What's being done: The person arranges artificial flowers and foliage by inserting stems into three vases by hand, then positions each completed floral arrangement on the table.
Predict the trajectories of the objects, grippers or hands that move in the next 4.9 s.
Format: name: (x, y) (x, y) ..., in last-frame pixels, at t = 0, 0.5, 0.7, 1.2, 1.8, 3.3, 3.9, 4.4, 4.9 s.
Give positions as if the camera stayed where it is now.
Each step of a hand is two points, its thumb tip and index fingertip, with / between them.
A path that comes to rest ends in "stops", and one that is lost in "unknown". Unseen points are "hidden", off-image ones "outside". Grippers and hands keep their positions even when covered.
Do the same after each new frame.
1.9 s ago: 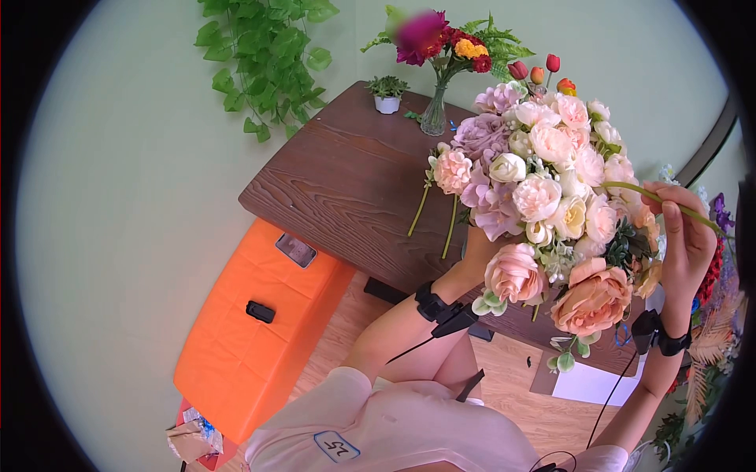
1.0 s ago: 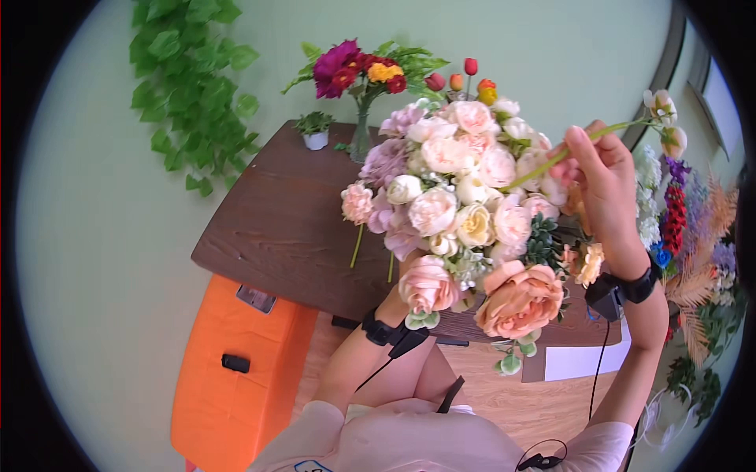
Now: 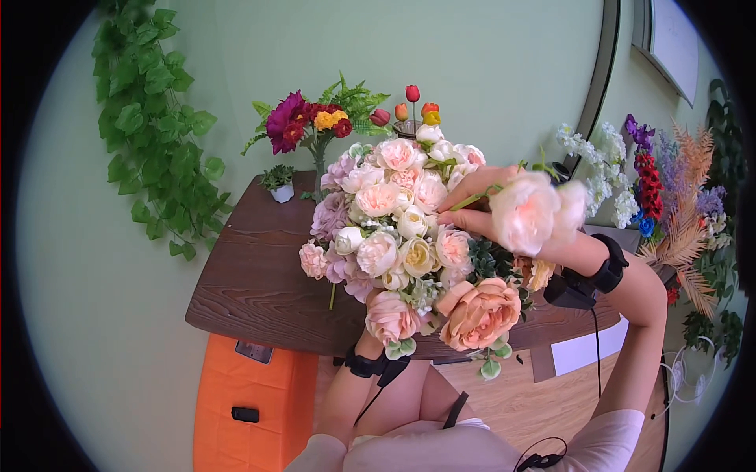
pink, white and peach flower arrangement in a vase: (413, 234) (413, 234) (413, 234) (412, 235) (411, 236) (416, 232) (414, 232) (396, 237) (383, 235)
pale pink peony stem: (502, 196) (492, 202) (482, 200) (466, 218) (456, 224) hidden hidden hidden hidden
left hand: (390, 294)/(393, 284) (382, 294)/(387, 285) (374, 301)/(381, 294) (369, 293)/(377, 288) (363, 289)/(373, 286) (359, 279)/(366, 280) (366, 285)/(371, 289) (372, 283)/(377, 282) (391, 287)/(395, 283)
right hand: (461, 209)/(465, 200) (464, 222)/(465, 209) (468, 225)/(466, 208) (472, 216)/(460, 192) (476, 227)/(465, 211) (531, 179)/(509, 179) (465, 271)/(451, 263) (417, 268)/(402, 268) (410, 268)/(399, 262)

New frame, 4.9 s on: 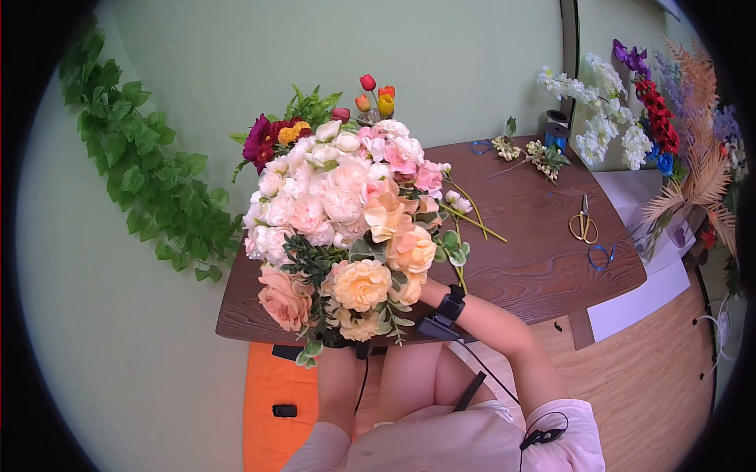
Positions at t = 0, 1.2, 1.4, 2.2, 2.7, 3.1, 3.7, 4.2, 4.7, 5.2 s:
pink, white and peach flower arrangement in a vase: (345, 230) (344, 210) (347, 208) (356, 208) (326, 212) stops
white-pink peony stem: (475, 221) hidden hidden (501, 122) (548, 128) (421, 215) (400, 234) (425, 198) (490, 200) (455, 246)
left hand: (358, 278)/(358, 274) (408, 290)/(402, 281) (416, 293)/(408, 282) (373, 266)/(362, 255) (292, 297)/(254, 289) (349, 274)/(361, 255) (327, 275)/(308, 250) (350, 280)/(337, 248) (378, 300)/(352, 252) (366, 303)/(345, 264)
right hand: (385, 255)/(377, 251) (436, 240)/(430, 233) (434, 235)/(430, 229) (505, 115)/(499, 118) (583, 152)/(574, 136) (406, 215)/(383, 205) (384, 244)/(378, 238) (426, 210)/(393, 188) (490, 201)/(476, 189) (381, 239)/(377, 232)

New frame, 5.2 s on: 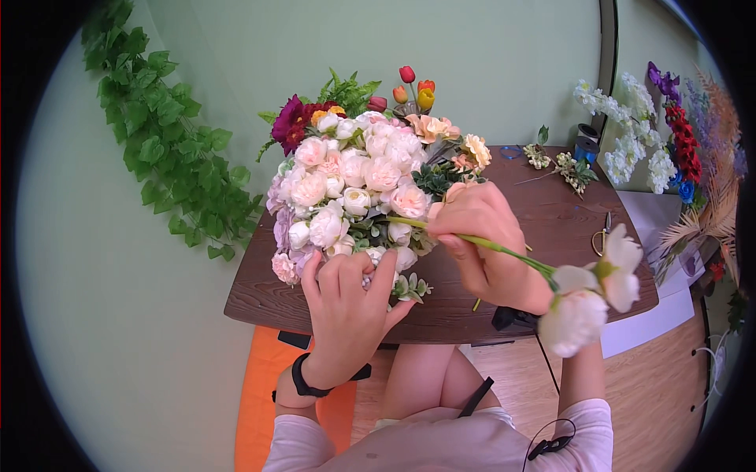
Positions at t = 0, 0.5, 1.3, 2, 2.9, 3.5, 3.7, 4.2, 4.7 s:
white-pink peony stem: (508, 251) (425, 228) (406, 195) (402, 209) (371, 202) (370, 211) hidden hidden hidden
left hand: (402, 300)/(389, 258) (401, 303)/(387, 264) (361, 264)/(358, 240) (362, 245)/(355, 218) (367, 242)/(358, 215) (371, 241)/(361, 214) (372, 244)/(361, 217) (369, 251)/(359, 224) (366, 265)/(355, 239)
right hand: (437, 236)/(438, 229) (410, 244)/(392, 216) (392, 220)/(397, 183) (386, 225)/(396, 191) (401, 234)/(371, 203) (382, 232)/(374, 218) (382, 229)/(367, 211) (534, 177)/(522, 177) (472, 212)/(473, 193)

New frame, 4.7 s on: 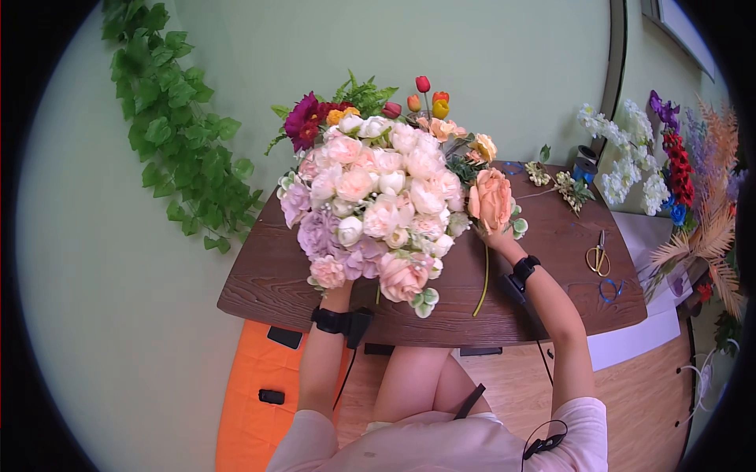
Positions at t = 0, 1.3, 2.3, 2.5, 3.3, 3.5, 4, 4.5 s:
white-pink peony stem: hidden (517, 198) (480, 243) hidden hidden hidden hidden hidden
left hand: (372, 266)/(362, 239) (265, 223)/(254, 201) (344, 189)/(345, 175) (338, 201)/(338, 188) (338, 215)/(332, 181) (345, 214)/(320, 168) (358, 169)/(356, 120) (379, 171)/(370, 133)
right hand: (476, 222)/(478, 203) (521, 184)/(526, 187) (457, 224)/(451, 220) unknown

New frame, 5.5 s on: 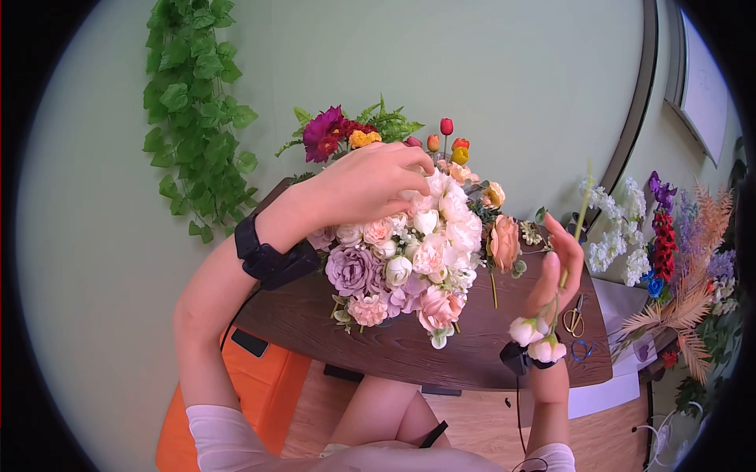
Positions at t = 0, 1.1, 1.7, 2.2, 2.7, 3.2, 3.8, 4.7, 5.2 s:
white-pink peony stem: (567, 269) (469, 243) (476, 243) (470, 244) (485, 246) (511, 243) (464, 243) (459, 242) (456, 244)
left hand: (409, 208)/(422, 195) (410, 208)/(412, 202) (410, 198)/(419, 189) (420, 184)/(428, 178) (424, 186)/(432, 175) (391, 201)/(399, 190) (400, 210)/(408, 195) (402, 208)/(406, 200) (394, 207)/(408, 193)
right hand: (546, 251)/(551, 233) (437, 251)/(436, 222) (445, 255)/(442, 223) (442, 261)/(441, 230) (454, 256)/(451, 226) (491, 233)/(487, 221) (434, 247)/(433, 216) (433, 242)/(440, 217) (430, 244)/(440, 220)

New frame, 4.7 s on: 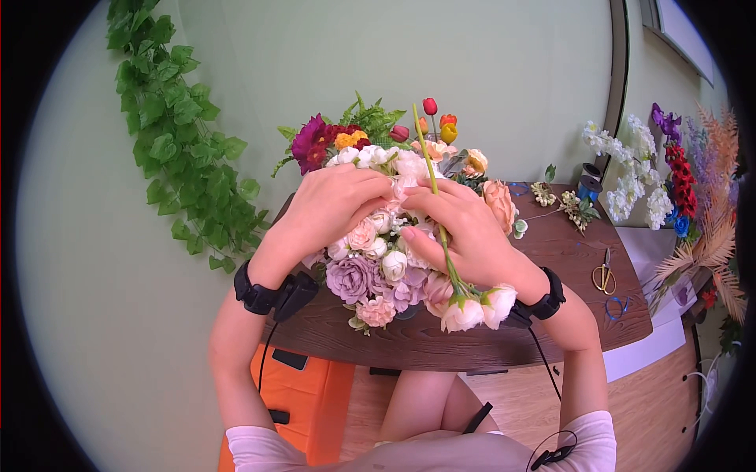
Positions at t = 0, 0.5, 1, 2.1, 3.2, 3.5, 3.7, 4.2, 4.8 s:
white-pink peony stem: (441, 227) (439, 229) (439, 229) (486, 240) (538, 238) (511, 223) (515, 235) (544, 263) (507, 257)
left hand: (380, 204)/(381, 195) (372, 205)/(382, 188) (375, 192)/(372, 181) (286, 191)/(301, 182) (395, 277)/(395, 259) (395, 288)/(396, 270) (394, 288)/(395, 269) (392, 284)/(393, 265) (388, 280)/(388, 261)
right hand: (412, 233)/(415, 205) (410, 235)/(417, 208) (410, 232)/(414, 210) (454, 249)/(450, 218) (515, 222)/(531, 191) (489, 219)/(492, 200) (493, 237)/(495, 222) (518, 280)/(517, 251) (505, 269)/(506, 259)

